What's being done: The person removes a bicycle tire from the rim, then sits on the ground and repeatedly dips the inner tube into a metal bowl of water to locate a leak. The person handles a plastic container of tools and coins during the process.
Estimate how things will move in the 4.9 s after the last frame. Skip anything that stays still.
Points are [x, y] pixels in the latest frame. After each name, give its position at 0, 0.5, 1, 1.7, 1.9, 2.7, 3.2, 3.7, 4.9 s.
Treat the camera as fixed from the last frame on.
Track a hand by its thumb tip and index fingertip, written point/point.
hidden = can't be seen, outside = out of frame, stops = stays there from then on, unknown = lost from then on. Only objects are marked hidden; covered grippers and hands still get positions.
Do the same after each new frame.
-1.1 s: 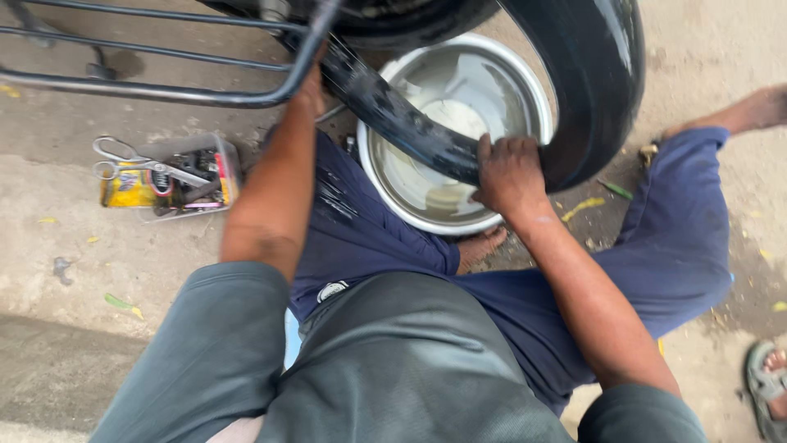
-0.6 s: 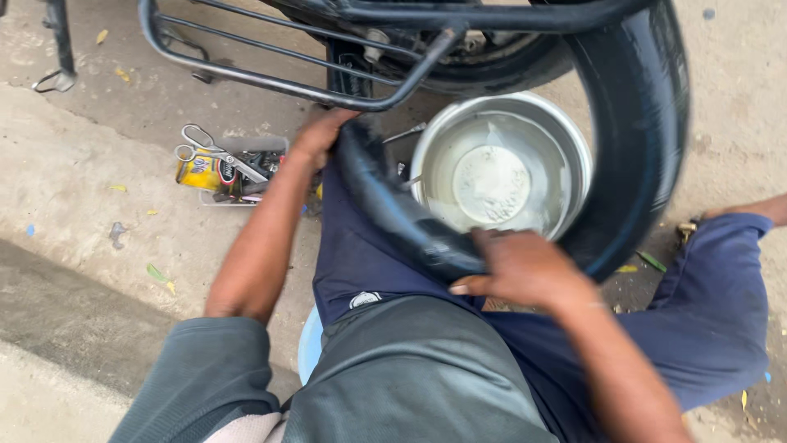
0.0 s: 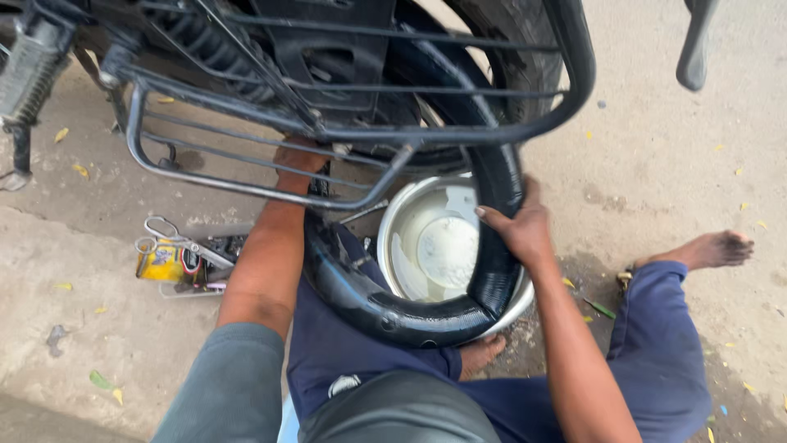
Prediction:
black rubber inner tube: [418, 322] [448, 321] [439, 280] [448, 249] stops
left hand: [335, 140]/[318, 126] [362, 165]/[350, 147] [371, 193]/[327, 184] [428, 253]/[412, 233] [422, 247]/[410, 231] [421, 239]/[423, 222] [423, 240]/[438, 218] [427, 242]/[446, 219] [428, 252]/[453, 226]
right hand: [481, 208]/[532, 171] [505, 152]/[540, 112] [487, 315]/[516, 269] [482, 253]/[498, 227] [474, 251]/[490, 224] [475, 241]/[484, 231] stops

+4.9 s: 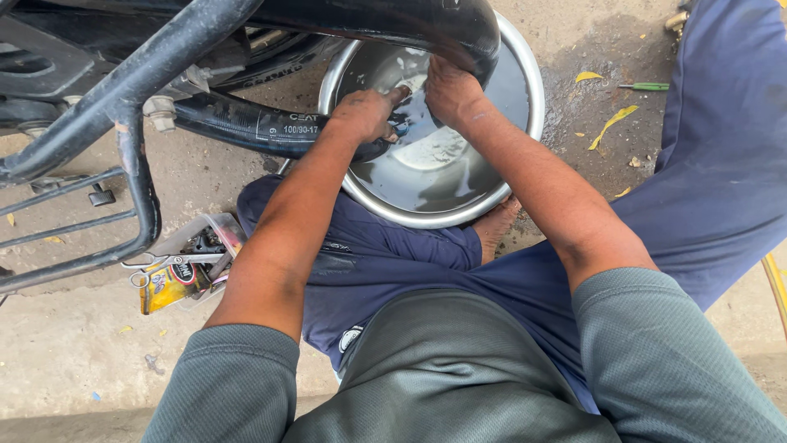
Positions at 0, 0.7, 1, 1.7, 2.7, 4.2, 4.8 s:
black rubber inner tube: [414, 121] [413, 122] [412, 116] [411, 114] [411, 114] [397, 133] [395, 149]
left hand: [390, 138]/[406, 88] [393, 142]/[401, 89] [394, 141]/[402, 91] [394, 139]/[406, 82] [395, 142]/[399, 89] [306, 116]/[251, 94] [227, 89]/[242, 95]
right hand: [437, 94]/[442, 75] [438, 96]/[443, 75] [436, 93]/[441, 72] [438, 97]/[443, 79] [437, 97]/[444, 81] [458, 109]/[465, 80] [455, 164]/[447, 125]

